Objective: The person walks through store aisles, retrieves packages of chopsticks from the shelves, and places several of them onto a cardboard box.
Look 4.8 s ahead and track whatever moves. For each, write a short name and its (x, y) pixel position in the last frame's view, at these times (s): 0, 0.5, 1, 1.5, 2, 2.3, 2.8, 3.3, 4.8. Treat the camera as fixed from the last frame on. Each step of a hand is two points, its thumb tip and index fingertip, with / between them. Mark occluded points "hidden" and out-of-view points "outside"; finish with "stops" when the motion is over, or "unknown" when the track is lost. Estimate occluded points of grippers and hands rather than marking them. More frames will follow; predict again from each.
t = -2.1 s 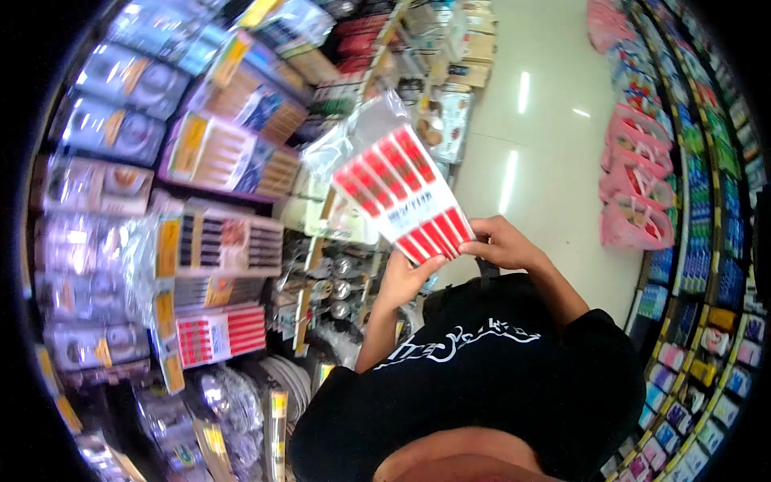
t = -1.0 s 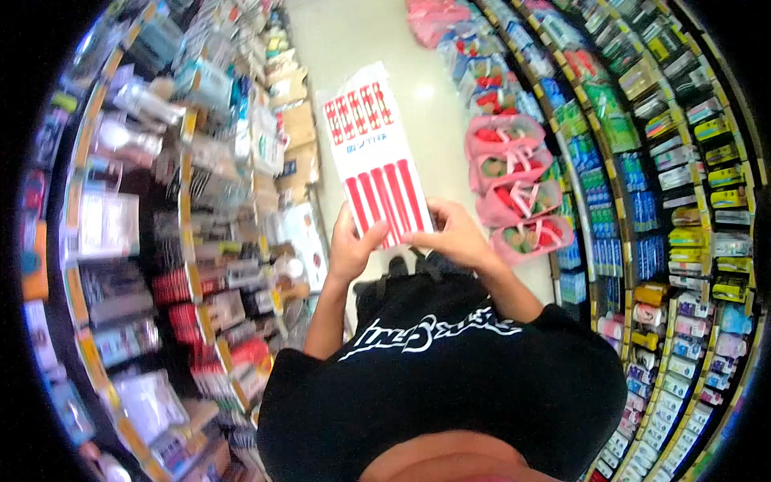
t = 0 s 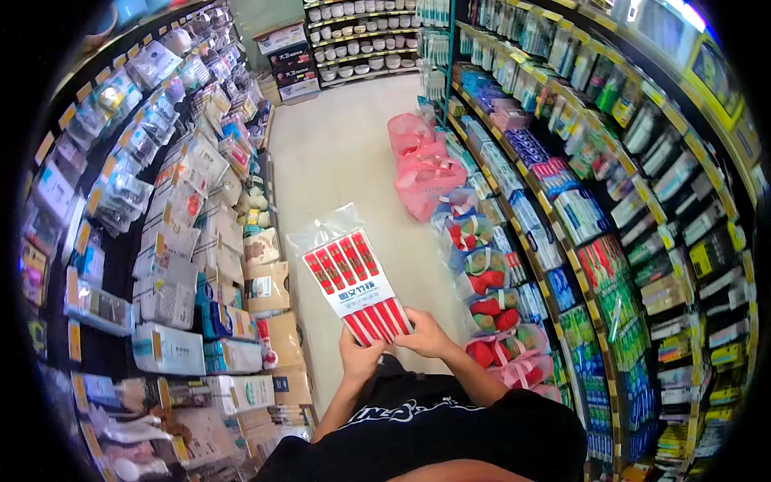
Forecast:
pack of red chopsticks: (351, 280) (366, 130) (321, 101) (295, 73) (283, 56) (292, 47) (278, 40) (280, 37) (274, 28)
left hand: (378, 336)/(370, 315) (354, 162)/(351, 149) (318, 111)/(316, 108) (297, 76)/(295, 77) (285, 61)/(285, 60) (287, 51)/(289, 51) (279, 42)/(279, 43) (277, 38)/(278, 38) (271, 28)/(270, 29)
right hand: (395, 336)/(392, 322) (366, 164)/(368, 155) (328, 114)/(325, 110) (303, 75)/(302, 76) (294, 53)/(291, 53) (294, 48)/(293, 49) (285, 39)/(284, 40) (282, 36)/(281, 37) (278, 26)/(278, 25)

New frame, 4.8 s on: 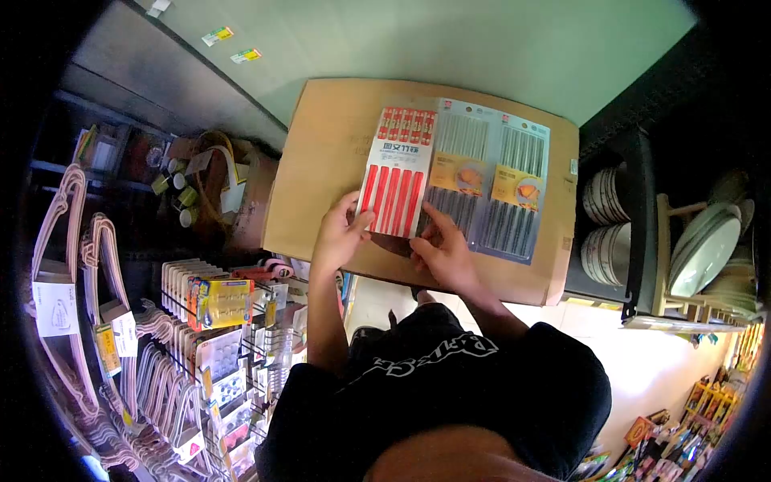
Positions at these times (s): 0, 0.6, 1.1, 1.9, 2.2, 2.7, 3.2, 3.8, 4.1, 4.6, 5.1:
left hand: (372, 212)/(368, 194) (337, 350)/(315, 334) outside outside outside outside outside outside outside outside outside
right hand: (418, 241)/(421, 205) (351, 352)/(333, 335) outside outside outside outside outside outside outside outside outside

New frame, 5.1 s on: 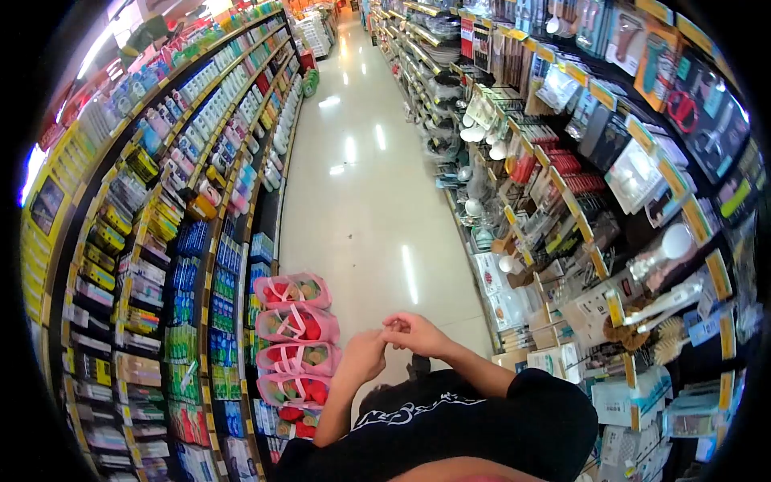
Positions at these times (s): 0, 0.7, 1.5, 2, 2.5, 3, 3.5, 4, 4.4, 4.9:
pack of red chopsticks: (466, 34) (466, 34) (466, 34) (466, 34) (469, 37) (456, 30) (432, 21) (428, 37) (454, 74) (458, 140)
left hand: (383, 346)/(387, 342) (363, 172)/(371, 170) (401, 85)/(406, 84) (437, 61)/(442, 57) (458, 51)/(462, 48) (443, 48)/(446, 50) (424, 38)/(427, 41) (412, 57)/(416, 61) (434, 92)/(437, 98) (449, 152)/(453, 157)
right hand: (384, 338)/(384, 328) (368, 163)/(371, 165) (406, 77)/(407, 82) (441, 60)/(444, 62) (466, 54)/(477, 57) (449, 49)/(456, 49) (427, 42)/(436, 42) (420, 63)/(426, 64) (430, 102)/(439, 103) (428, 156)/(432, 163)

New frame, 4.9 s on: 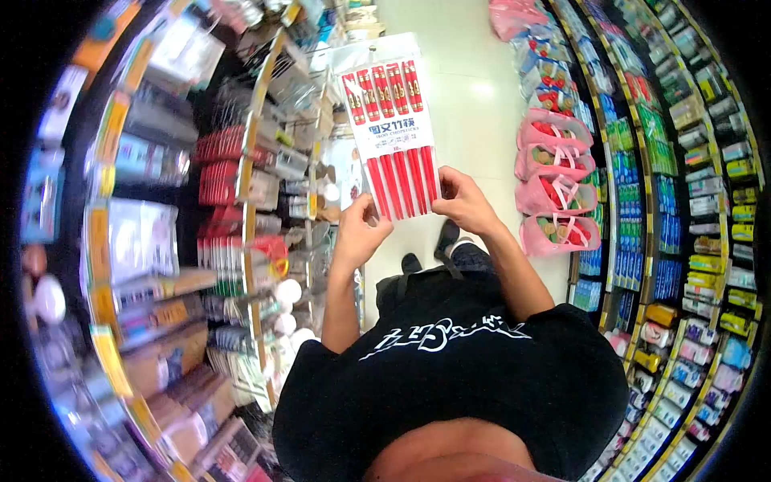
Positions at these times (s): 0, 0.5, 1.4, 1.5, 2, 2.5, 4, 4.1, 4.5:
pack of red chopsticks: (388, 129) (441, 12) outside outside outside outside outside stops
left hand: (384, 219)/(381, 210) (437, 72)/(430, 58) outside outside outside outside outside stops
right hand: (428, 204)/(424, 191) (470, 73)/(462, 60) outside outside outside outside outside stops

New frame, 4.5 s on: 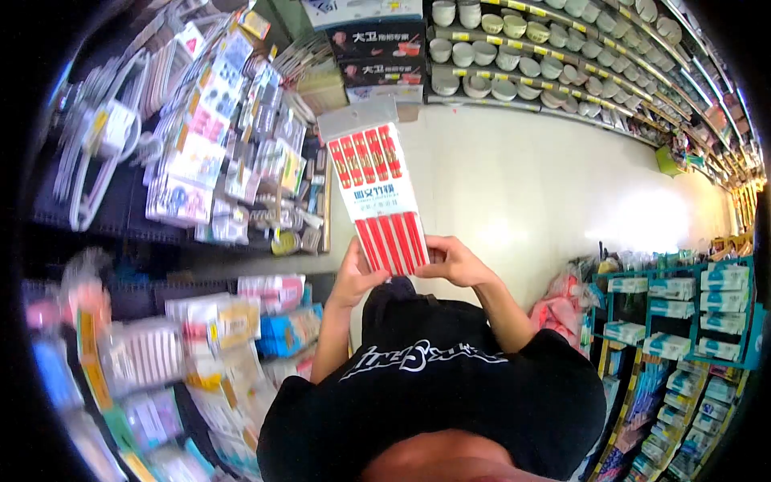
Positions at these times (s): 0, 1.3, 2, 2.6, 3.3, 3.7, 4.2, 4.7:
pack of red chopsticks: (376, 193) outside outside outside outside outside hidden hidden
left hand: (389, 270)/(377, 231) (329, 8)/(323, 4) outside outside outside (404, 1)/outside (478, 83)/(500, 93) (509, 259)/(522, 277)
right hand: (418, 273)/(403, 248) outside outside outside outside (399, 20)/(417, 29) (439, 101)/(451, 121) (472, 247)/(470, 272)

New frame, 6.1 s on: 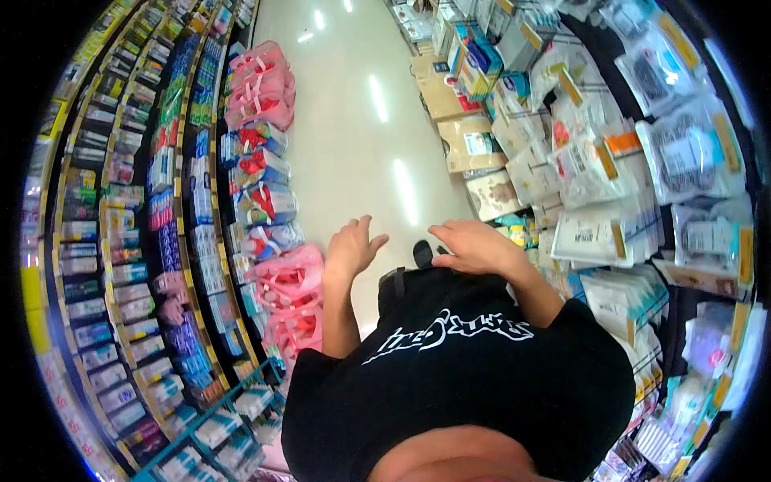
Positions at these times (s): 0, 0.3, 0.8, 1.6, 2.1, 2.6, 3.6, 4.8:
left hand: (385, 238)/(365, 226) (379, 149)/(365, 137) (338, 46)/(325, 46) outside outside outside outside outside
right hand: (439, 262)/(445, 240) (419, 169)/(426, 156) (369, 24)/(375, 21) outside outside outside outside outside

